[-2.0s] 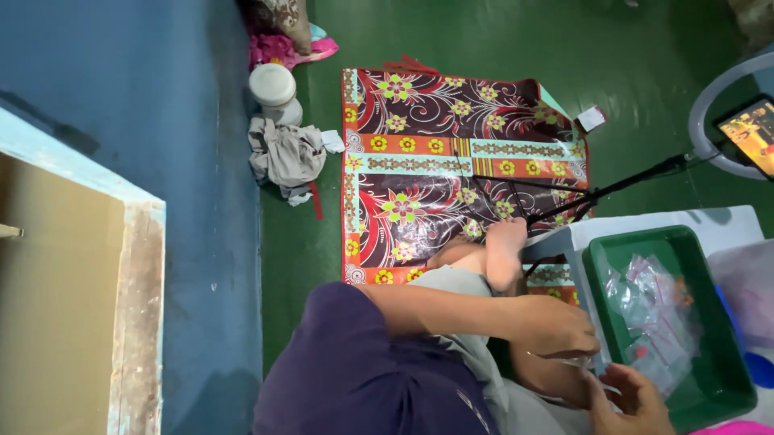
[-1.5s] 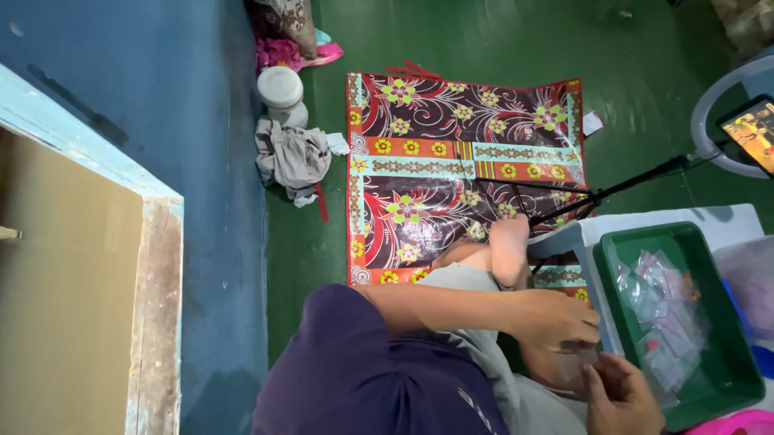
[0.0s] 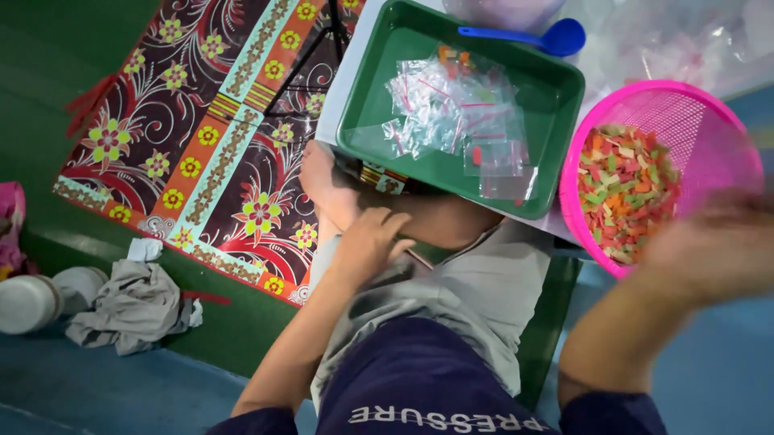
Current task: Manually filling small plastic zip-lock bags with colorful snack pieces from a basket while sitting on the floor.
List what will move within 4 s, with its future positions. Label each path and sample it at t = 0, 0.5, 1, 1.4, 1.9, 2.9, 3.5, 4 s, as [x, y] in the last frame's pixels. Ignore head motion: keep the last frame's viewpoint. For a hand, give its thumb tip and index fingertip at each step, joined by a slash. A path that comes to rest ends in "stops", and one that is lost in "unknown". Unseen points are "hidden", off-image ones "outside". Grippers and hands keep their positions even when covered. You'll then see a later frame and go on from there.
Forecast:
small clear zip-lock bag: [498, 158] [498, 158] [498, 158] [486, 159] [486, 165] [476, 236] [420, 250] [424, 243]
left hand: [410, 245]/[407, 216] [387, 240]/[382, 231] [386, 241]/[384, 235] [385, 234]/[380, 228] [383, 234]/[377, 229] [404, 248]/[399, 231] [402, 242]/[402, 231] [414, 251]/[406, 235]

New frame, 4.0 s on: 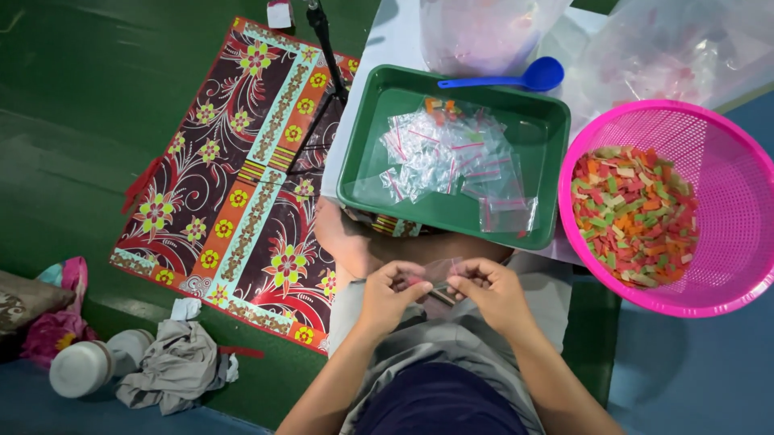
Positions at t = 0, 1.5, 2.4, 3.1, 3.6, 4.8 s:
small clear zip-lock bag: [440, 278] [431, 280] [442, 290] [443, 298] hidden hidden
left hand: [430, 286]/[422, 271] [430, 299]/[432, 295] [436, 292]/[438, 297] [436, 304]/[442, 298] [402, 284]/[398, 249] [405, 267]/[406, 256]
right hand: [451, 280]/[453, 272] [432, 296]/[441, 287] [451, 296]/[456, 292] [467, 285]/[459, 275] outside unknown

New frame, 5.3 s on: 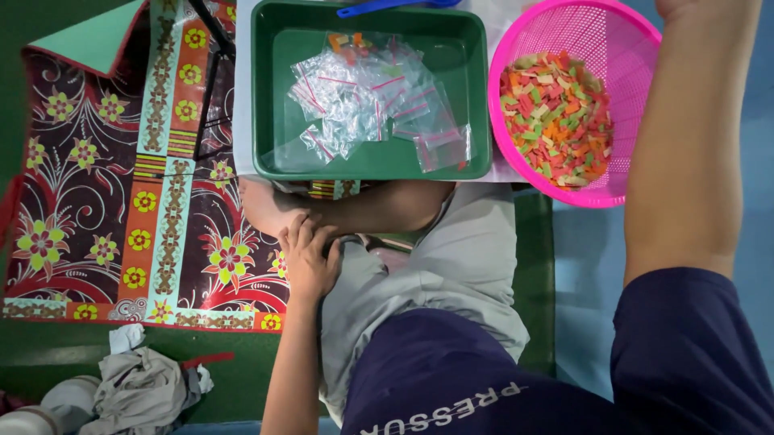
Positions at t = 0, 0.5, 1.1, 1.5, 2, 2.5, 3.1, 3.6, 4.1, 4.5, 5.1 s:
small clear zip-lock bag: hidden [417, 41] [393, 259] [374, 270] [384, 258] [369, 245] [382, 256] [394, 265] [384, 267] [380, 262] [346, 228]
left hand: [340, 240]/[338, 228] [341, 240]/[336, 227] [382, 256]/[380, 250] [377, 275]/[378, 271] [375, 261]/[373, 253] [389, 264]/[379, 264] [376, 258]/[377, 258] [383, 269]/[381, 277] [381, 275]/[379, 269] [379, 278]/[376, 271] [351, 237]/[345, 228]

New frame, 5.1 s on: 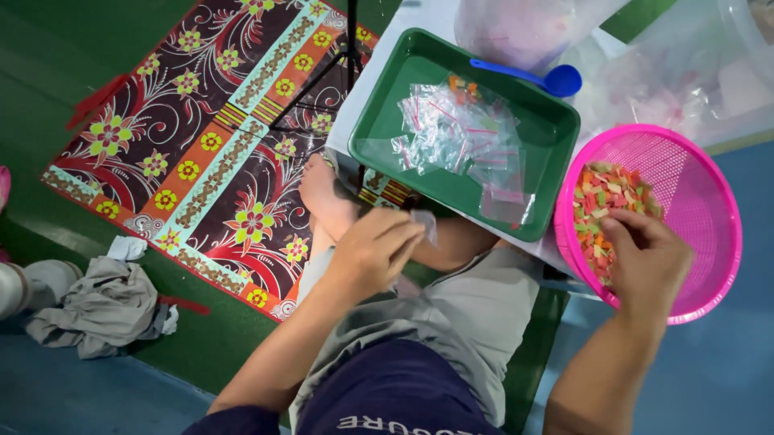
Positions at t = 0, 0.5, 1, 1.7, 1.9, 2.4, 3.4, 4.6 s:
small clear zip-lock bag: [422, 227] [461, 161] [464, 168] [454, 264] [453, 267] [435, 275] hidden hidden
small orange snack piece: [603, 219] [484, 158] hidden hidden hidden hidden hidden hidden
left hand: [421, 237]/[422, 226] [452, 165]/[457, 139] [454, 175]/[452, 158] [445, 259]/[456, 242] [444, 265]/[450, 251] [429, 260]/[438, 265] [378, 245]/[376, 216] [377, 250]/[374, 228]
right hand: [608, 223]/[618, 211] [492, 157]/[513, 140] [456, 185]/[484, 151] [452, 267]/[460, 252] [456, 264]/[455, 259] [443, 266]/[443, 268] unknown

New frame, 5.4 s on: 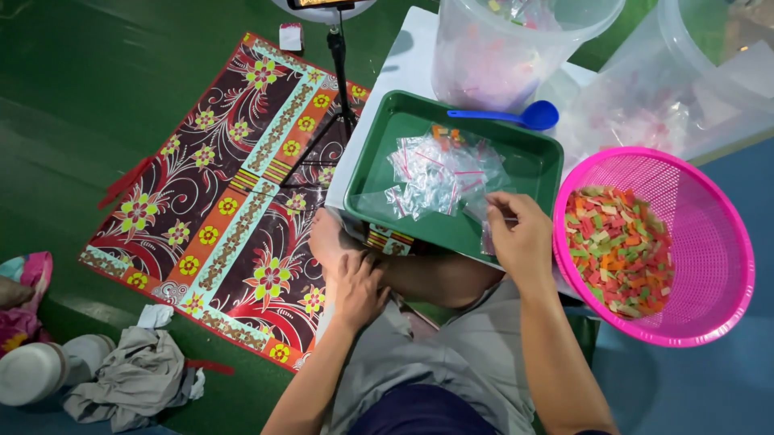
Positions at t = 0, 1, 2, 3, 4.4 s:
small clear zip-lock bag: [484, 208] [453, 280] [431, 304] [426, 314] [646, 248]
left hand: [389, 291]/[384, 268] [409, 296]/[392, 261] [439, 323]/[425, 285] [418, 308]/[418, 307] [395, 283]/[391, 272]
right hand: [490, 212]/[488, 200] [460, 282]/[467, 265] [440, 296]/[442, 274] [430, 306]/[434, 302] [691, 277]/[694, 270]

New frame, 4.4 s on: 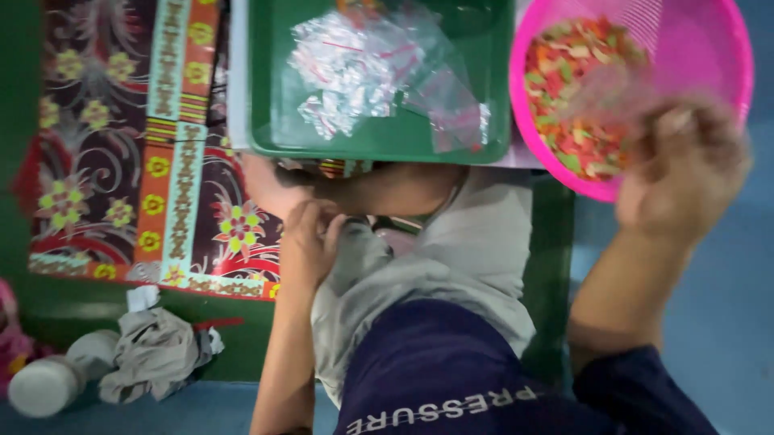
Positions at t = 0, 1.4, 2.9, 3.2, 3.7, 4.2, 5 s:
small clear zip-lock bag: [611, 97] [389, 235] [395, 257] [395, 256] [395, 261] [396, 259] [429, 227]
left hand: [342, 220]/[333, 210] [381, 239]/[380, 232] [380, 258]/[383, 250] [384, 264]/[382, 250] [386, 265]/[386, 256] [388, 261]/[386, 253] [367, 236]/[362, 217]
right hand: [668, 119]/[672, 108] [410, 227]/[425, 178] [415, 251]/[411, 243] [412, 256]/[408, 246] [407, 261]/[405, 251] [411, 259]/[408, 251] [448, 231]/[452, 223]

